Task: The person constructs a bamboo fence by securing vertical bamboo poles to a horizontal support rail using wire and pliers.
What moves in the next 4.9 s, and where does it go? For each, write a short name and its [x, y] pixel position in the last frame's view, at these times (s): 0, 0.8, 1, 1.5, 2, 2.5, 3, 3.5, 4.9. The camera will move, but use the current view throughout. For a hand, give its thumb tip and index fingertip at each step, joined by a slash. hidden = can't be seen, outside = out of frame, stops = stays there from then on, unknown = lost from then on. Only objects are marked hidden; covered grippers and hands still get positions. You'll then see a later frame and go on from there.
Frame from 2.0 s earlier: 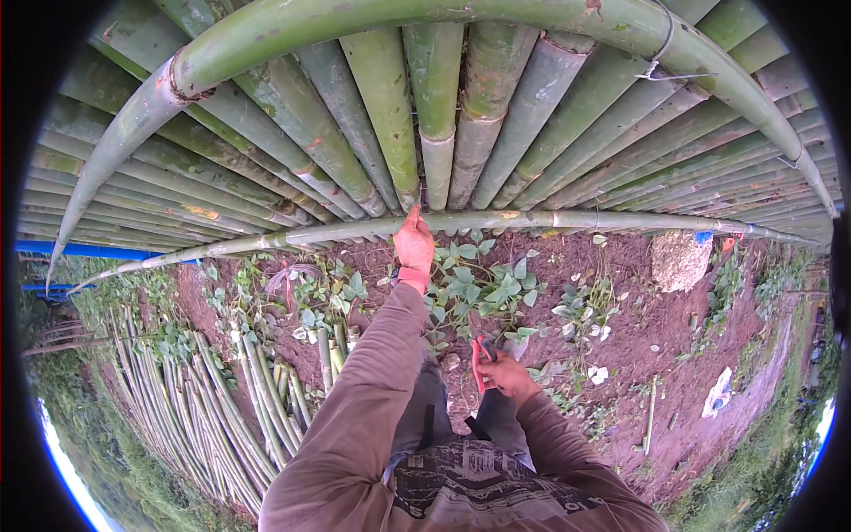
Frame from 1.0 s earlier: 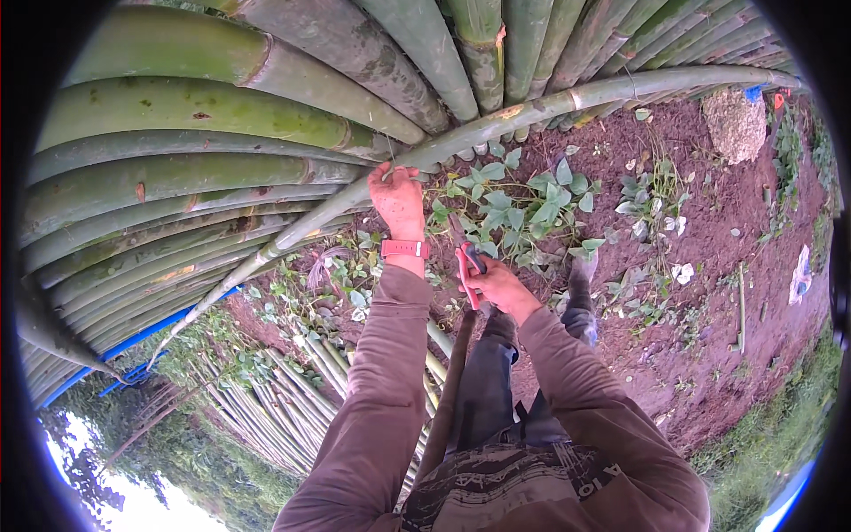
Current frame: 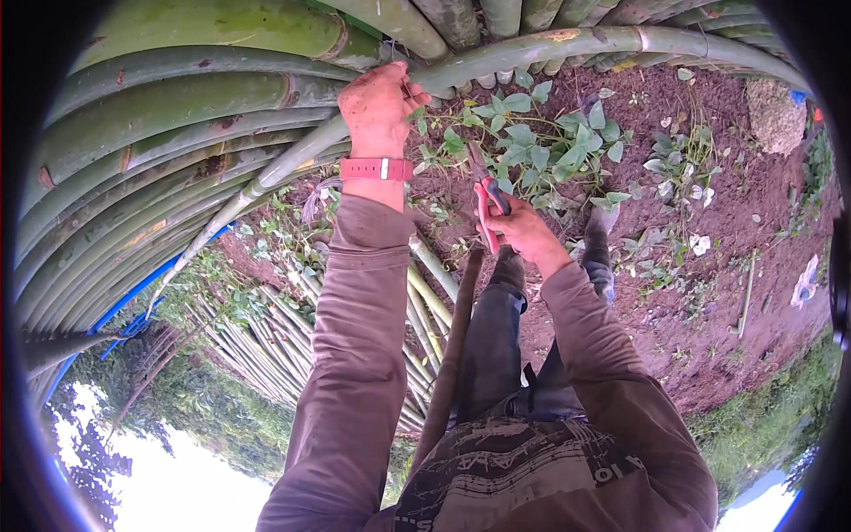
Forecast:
red and black pliers: [485, 190] [459, 106] [449, 101] [452, 138] [463, 153] [460, 141] [441, 133] [427, 133] [464, 144]
short metal tie wire: [394, 53] hidden hidden hidden [407, 76] [412, 79] [420, 77] [416, 83] [423, 86]
left hand: [400, 63]/[404, 66] [350, 37]/[357, 35] [347, 38]/[355, 36] [385, 55]/[388, 58] [418, 96]/[416, 94] [426, 99]/[427, 98] [445, 101]/[432, 93] [439, 90]/[436, 87] [412, 113]/[456, 92]
right hand: [483, 220]/[481, 203] [453, 132]/[465, 104] [462, 140]/[467, 97] [466, 158]/[471, 141] [470, 190]/[470, 186] [459, 173]/[457, 172] [424, 170]/[423, 167] [413, 175]/[425, 163] [470, 186]/[475, 174]

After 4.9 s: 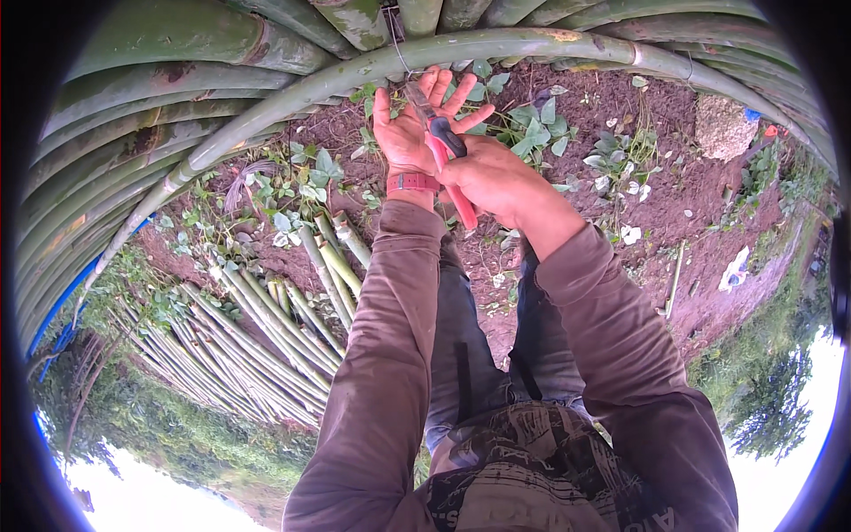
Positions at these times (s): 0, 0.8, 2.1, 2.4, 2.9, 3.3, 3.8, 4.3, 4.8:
red and black pliers: [437, 129] [443, 116] [426, 125] [450, 93] [431, 133] [424, 126] [417, 124] [433, 124] [418, 126]
short metal tie wire: [403, 61] [407, 57] [396, 57] [392, 55] [400, 57] [393, 54] [393, 58] [380, 55] [389, 55]
left hand: [379, 90]/[436, 73] [396, 81]/[451, 65] [421, 101]/[416, 108] [448, 98]/[458, 78] [449, 112]/[424, 122] [426, 102]/[404, 109] [412, 106]/[414, 112] [429, 104]/[438, 103] [416, 101]/[405, 112]
right hand: [443, 176]/[443, 162] [466, 154]/[469, 113] [456, 158]/[420, 142] [472, 133]/[482, 96] [458, 161]/[417, 149] [449, 150]/[412, 139] [429, 172]/[405, 150] [448, 165]/[446, 132] [449, 154]/[411, 139]

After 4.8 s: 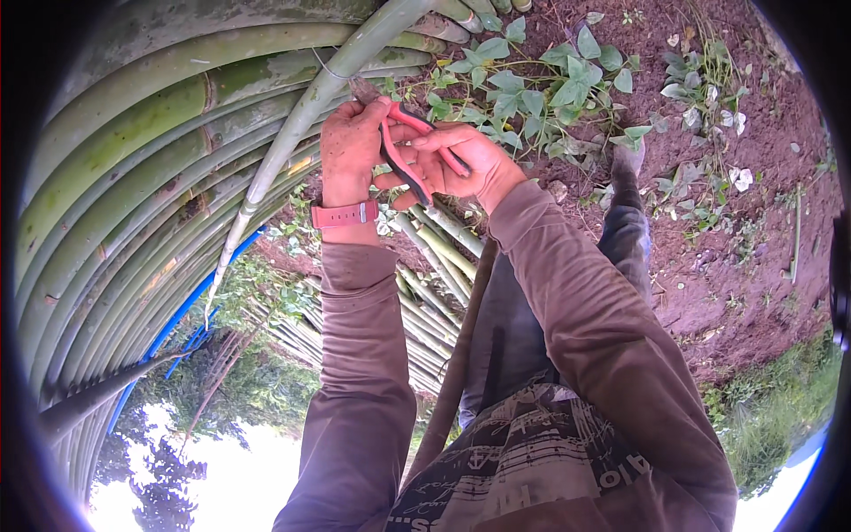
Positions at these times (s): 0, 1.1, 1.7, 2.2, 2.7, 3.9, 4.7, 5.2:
red and black pliers: [390, 121] [440, 113] [600, 112] [581, 75] [254, 198] [343, 261] [356, 276] [366, 288]
left hand: [383, 97]/[384, 109] [424, 160]/[410, 164] [492, 249]/[484, 250] [435, 228]/[434, 220] [389, 296]/[403, 291] [274, 293]/[279, 296] [264, 252]/[272, 250] [244, 264]/[248, 261]
right hand: [419, 138]/[380, 138] [472, 110]/[470, 101] [634, 125]/[632, 122] [613, 100]/[608, 85] [250, 204]/[265, 190] [325, 253]/[338, 258] [414, 304]/[422, 297] [356, 297]/[370, 283]

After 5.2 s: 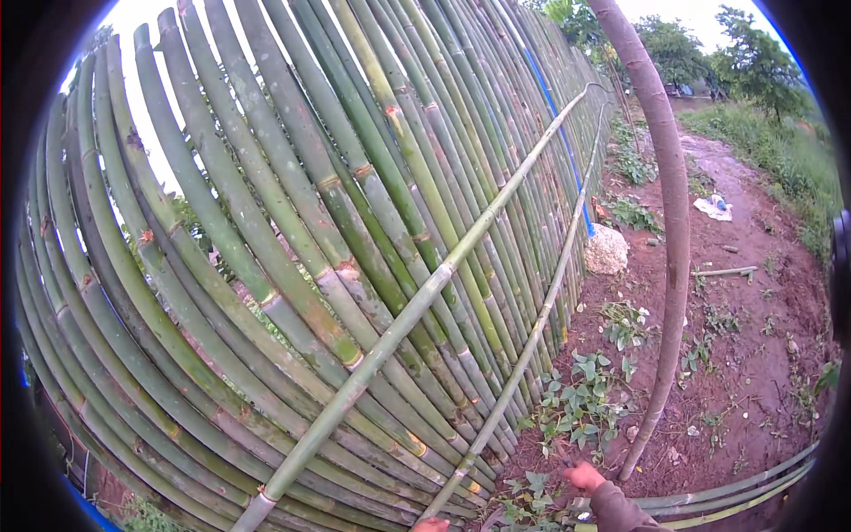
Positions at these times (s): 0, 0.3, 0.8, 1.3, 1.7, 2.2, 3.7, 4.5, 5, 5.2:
red and black pliers: [569, 471] [600, 366] [567, 270] [445, 110] [435, 88] [471, 54] [457, 43] [550, 106] [567, 248] [577, 390]
left hand: [447, 519]/[446, 525] [435, 468]/[431, 460] [441, 278]/[434, 260] [424, 138]/[420, 116] [431, 133]/[415, 111] [430, 140]/[416, 114] [415, 139]/[414, 119] [419, 153]/[416, 130] [462, 336]/[458, 315] [430, 405]/[426, 389]
right hand: [566, 477]/[569, 476] [592, 393]/[596, 377] [549, 277]/[550, 261] [439, 122]/[444, 116] [420, 87]/[426, 93] [457, 46]/[454, 48] [447, 30]/[444, 30] [566, 92]/[553, 90] [574, 232]/[568, 235] [581, 370]/[579, 375]

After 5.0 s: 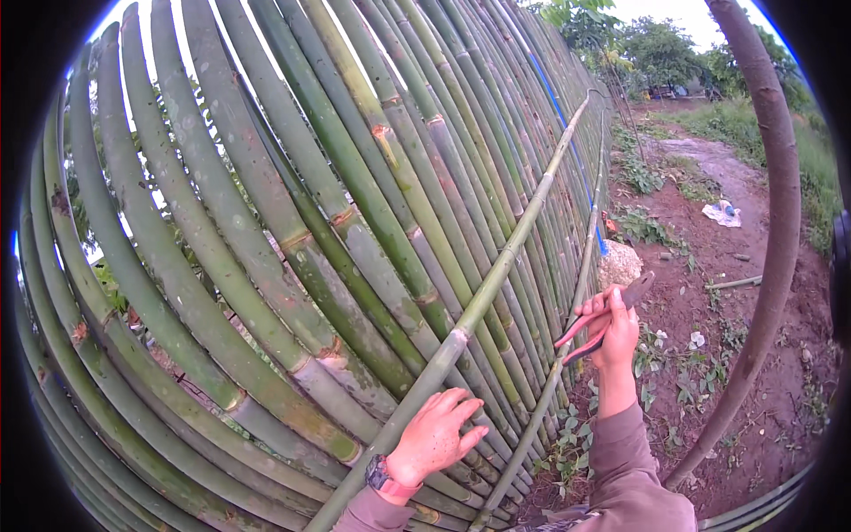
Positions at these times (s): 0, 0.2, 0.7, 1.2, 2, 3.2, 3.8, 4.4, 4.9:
red and black pliers: [609, 314] [603, 454] [573, 511] outside [752, 327] [760, 310] [755, 317] [768, 314] [686, 523]
thick mottled green bamboo pole: [295, 241] [295, 241] [295, 241] [295, 241] [299, 253] [235, 211] [294, 246] stops
left hand: [482, 428]/[476, 401] [443, 494]/[437, 475] outside outside [331, 248]/[324, 236] [298, 141]/[251, 171] [332, 182]/[279, 182] [317, 483]/[318, 425] outside
right hand: [619, 294]/[611, 297] [609, 434]/[606, 438] [578, 498]/[575, 497] [530, 528]/[531, 524] [735, 327]/[769, 310] [735, 309]/[772, 291] [734, 314]/[769, 295] [730, 317]/[776, 296] unknown

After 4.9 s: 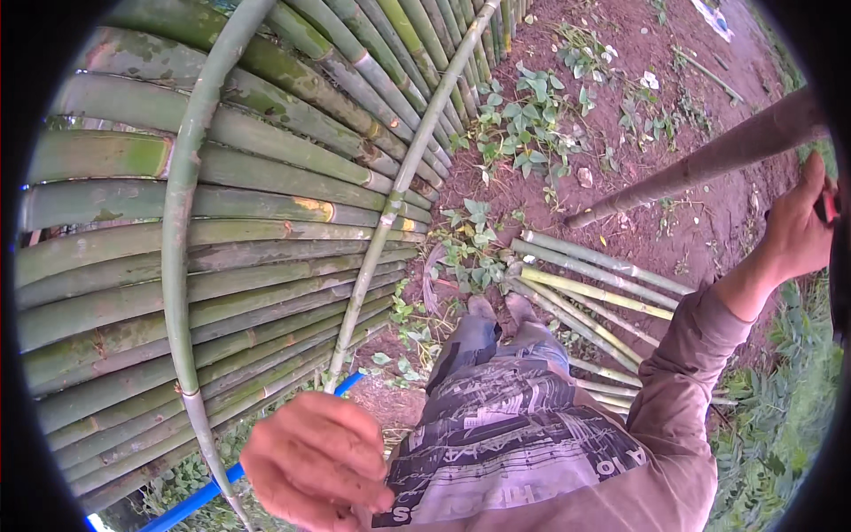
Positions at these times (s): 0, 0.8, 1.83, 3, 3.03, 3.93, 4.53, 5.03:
red and black pliers: [660, 284] [503, 366] [506, 349] [472, 267] [474, 266] [456, 261] [404, 102] [406, 111]
long curved metal wire: hidden hidden [475, 301] [411, 316] [413, 314] [195, 224] hidden hidden
left hand: [355, 528]/[356, 514] [415, 264]/[414, 267] [428, 282]/[423, 276] [380, 347]/[379, 342] [383, 347]/[383, 341] [192, 379]/[176, 371] unknown

